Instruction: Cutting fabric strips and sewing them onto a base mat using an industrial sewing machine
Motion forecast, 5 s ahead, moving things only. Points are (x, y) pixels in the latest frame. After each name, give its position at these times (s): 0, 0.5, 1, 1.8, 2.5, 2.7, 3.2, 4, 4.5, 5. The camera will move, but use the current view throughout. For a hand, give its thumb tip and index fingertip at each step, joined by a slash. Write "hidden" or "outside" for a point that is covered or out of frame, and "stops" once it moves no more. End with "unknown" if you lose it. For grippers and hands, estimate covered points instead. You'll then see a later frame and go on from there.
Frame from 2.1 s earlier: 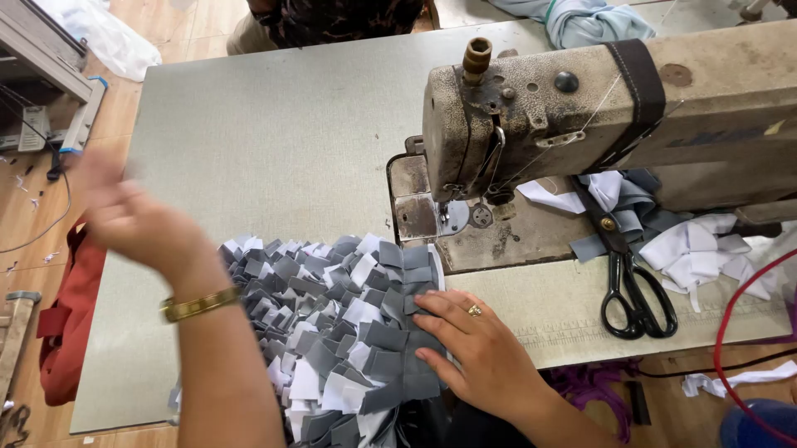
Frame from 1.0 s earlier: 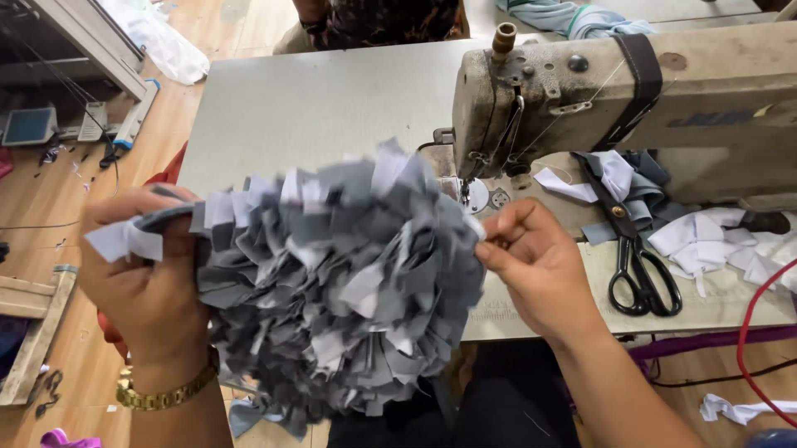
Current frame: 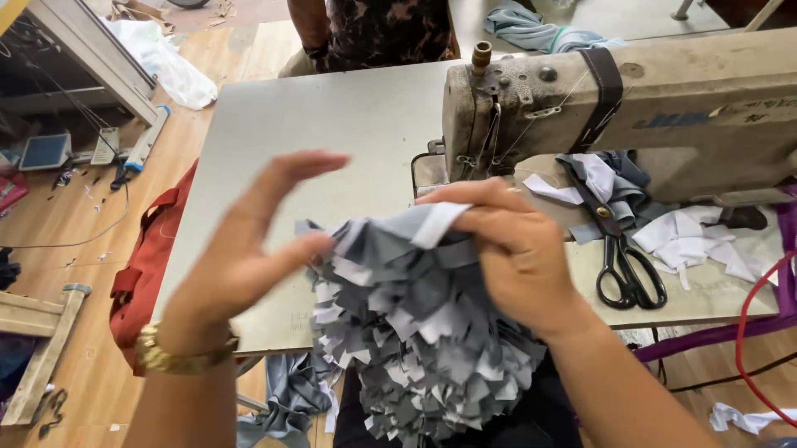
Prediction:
gray and white shaggy fabric mat: (421, 330) (338, 318) (373, 272) (338, 239) (310, 240) (317, 234) (304, 241) (291, 190) (322, 243) (279, 185)
left hand: (335, 239)/(337, 163) (248, 155)/(250, 124) (132, 90)/(128, 116) (232, 158)/(195, 158) (338, 193)/(314, 164) (279, 126)/(274, 101) (371, 282)/(351, 252) (344, 206)/(344, 177) (358, 197)/(351, 171) (326, 139)/(315, 124)
right hand: (481, 232)/(428, 218) (436, 354)/(422, 315) (511, 272)/(504, 248) (383, 314)/(419, 285) (322, 282)/(328, 211) (355, 229)/(363, 180) (374, 194)/(373, 170) (346, 222)/(356, 184) (360, 230)/(361, 196) (468, 260)/(460, 236)

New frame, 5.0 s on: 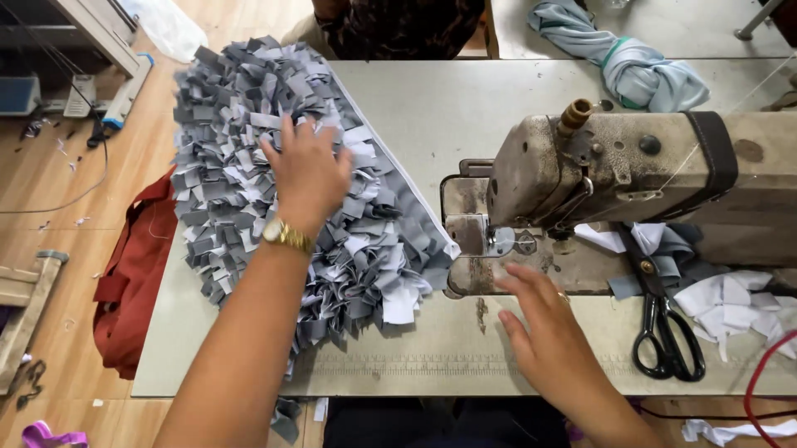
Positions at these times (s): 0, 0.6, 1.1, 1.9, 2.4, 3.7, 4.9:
gray and white shaggy fabric mat: (293, 199) (313, 250) (308, 244) (364, 317) (374, 351) (380, 367) (323, 283)
left hand: (349, 151)/(337, 130) (392, 260)/(377, 216) (395, 310)/(393, 313) (415, 329)/(402, 273) (460, 320)/(456, 266) (498, 279)/(479, 294) (279, 162)/(279, 136)
right hand: (504, 315)/(496, 285) (479, 318)/(458, 309) (469, 344)/(457, 322) (459, 362)/(449, 336) (475, 342)/(463, 324) (497, 330)/(496, 331) (374, 193)/(402, 138)

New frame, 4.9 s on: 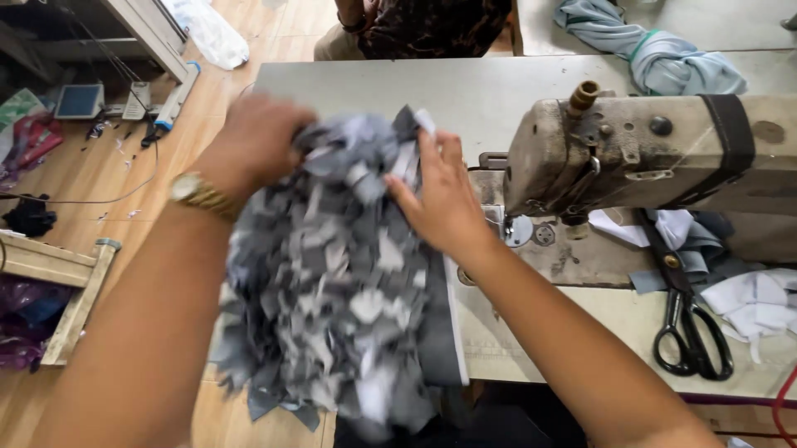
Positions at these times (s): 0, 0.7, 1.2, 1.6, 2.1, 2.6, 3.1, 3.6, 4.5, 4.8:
gray and white shaggy fabric mat: (342, 268) (353, 234) (358, 189) (334, 212) (330, 217) (329, 206) (323, 202) (349, 259) (375, 338) (394, 341)
left hand: (307, 154)/(307, 131) (358, 189)/(331, 129) (307, 255)/(300, 212) (346, 230)/(323, 206) (344, 215)/(333, 182) (371, 263)/(367, 206) (349, 205)/(352, 189) (393, 216)/(365, 223) (480, 276)/(469, 276) (432, 220)/(434, 201)
right hand: (391, 183)/(420, 132) (360, 228)/(371, 175) (396, 213)/(401, 170) (380, 233)/(389, 184) (385, 222)/(386, 177) (407, 231)/(435, 174) (373, 269)/(358, 243) (416, 281)/(421, 243) (471, 347)/(458, 319) (485, 360)/(477, 333)

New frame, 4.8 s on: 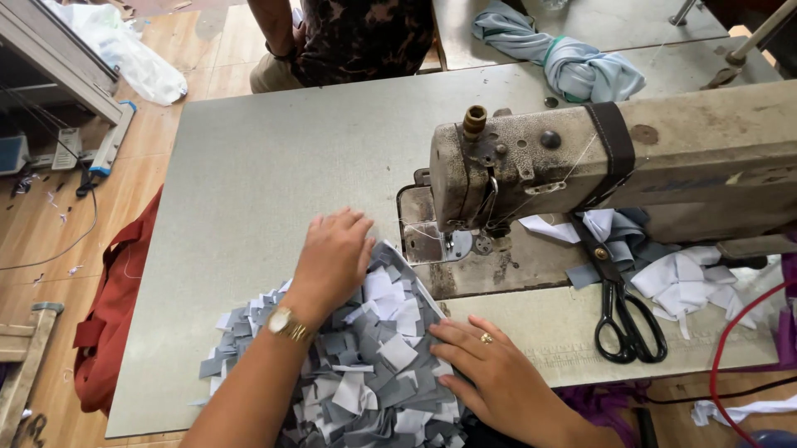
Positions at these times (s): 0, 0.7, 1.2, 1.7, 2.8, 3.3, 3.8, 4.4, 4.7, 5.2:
gray and white shaggy fabric mat: (346, 373) (350, 383) (361, 382) (365, 385) (381, 346) (386, 338) stops
gray fabric strip: (583, 274) (583, 274) (583, 274) (583, 274) (583, 274) (593, 269) (603, 265) (613, 265) (569, 296) (522, 334)
left hand: (372, 243)/(373, 223) (432, 366)/(427, 360) (450, 319)/(456, 291) (420, 338)/(425, 319) (433, 267)/(439, 256) (438, 302)/(438, 268) (437, 306)/(437, 270) (350, 295)/(364, 270) (453, 314)/(469, 281) (460, 342)/(485, 332)
right hand: (439, 378)/(429, 351) (440, 295)/(441, 296) (459, 281)/(462, 283) (457, 292)/(462, 289) (466, 284)/(458, 256) (540, 288)/(536, 261) (615, 266)/(616, 257) (638, 262)/(644, 254) (596, 303)/(597, 286) (563, 335)/(551, 328)

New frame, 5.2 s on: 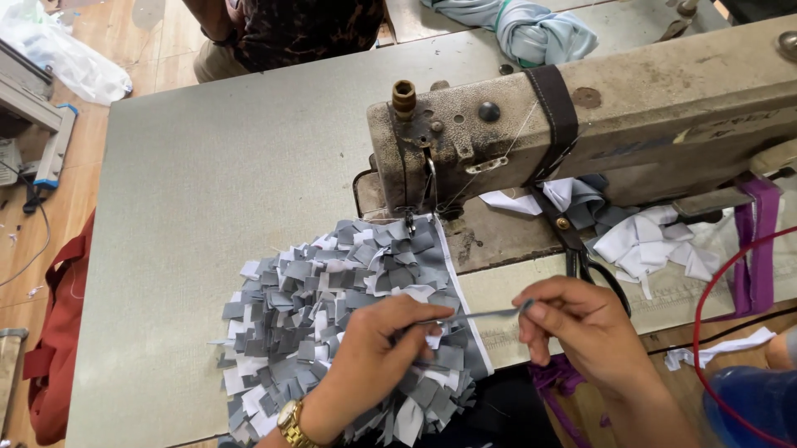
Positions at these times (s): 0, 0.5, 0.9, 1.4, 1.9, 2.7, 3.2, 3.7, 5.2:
black tailor's scissors: (575, 250) (575, 250) (575, 250) (575, 250) (575, 250) (608, 292) (582, 264) (580, 298) (574, 266)
gray fabric strip: (488, 314) (475, 294) (478, 303) (460, 310) (474, 304) (456, 276) (453, 312) (434, 293) (435, 257)
left hand: (428, 328)/(452, 315) (417, 298)/(425, 281) (421, 281)/(444, 247) (453, 322)/(465, 272) (466, 302)/(492, 289) (437, 316)/(463, 262) (423, 342)/(472, 296) (414, 327)/(446, 272) (405, 267)/(400, 264)
right hand: (531, 310)/(519, 304) (493, 301)/(493, 283) (507, 300)/(494, 301) (490, 310)/(476, 305) (579, 299)/(593, 274) (633, 343)/(637, 326) (588, 313)/(601, 294) (587, 347)/(600, 332) (443, 239)/(442, 238)

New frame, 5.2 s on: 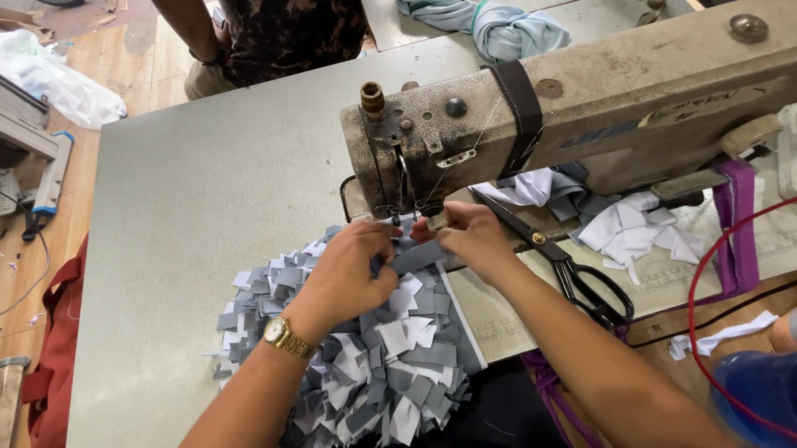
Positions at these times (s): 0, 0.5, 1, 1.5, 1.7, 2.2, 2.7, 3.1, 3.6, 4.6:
gray fabric strip: (418, 258) (404, 242) (401, 236) (402, 232) (403, 230) (409, 229) (411, 229) (403, 231) stops
left hand: (391, 269)/(386, 267) (383, 247)/(368, 253) (378, 239)/(372, 233) (381, 238)/(386, 236) (380, 237)/(386, 234) (389, 273)/(399, 249) (384, 283)/(396, 238) (383, 285)/(395, 258) (384, 283)/(395, 258) (381, 274)/(391, 251)
right hand: (427, 240)/(426, 238) (424, 238)/(425, 236) (430, 240)/(428, 231) (431, 234)/(421, 224) (431, 237)/(426, 223) (426, 254)/(426, 235) (400, 264)/(398, 263) (428, 269)/(412, 244) (423, 266)/(414, 242) (515, 253)/(513, 220)

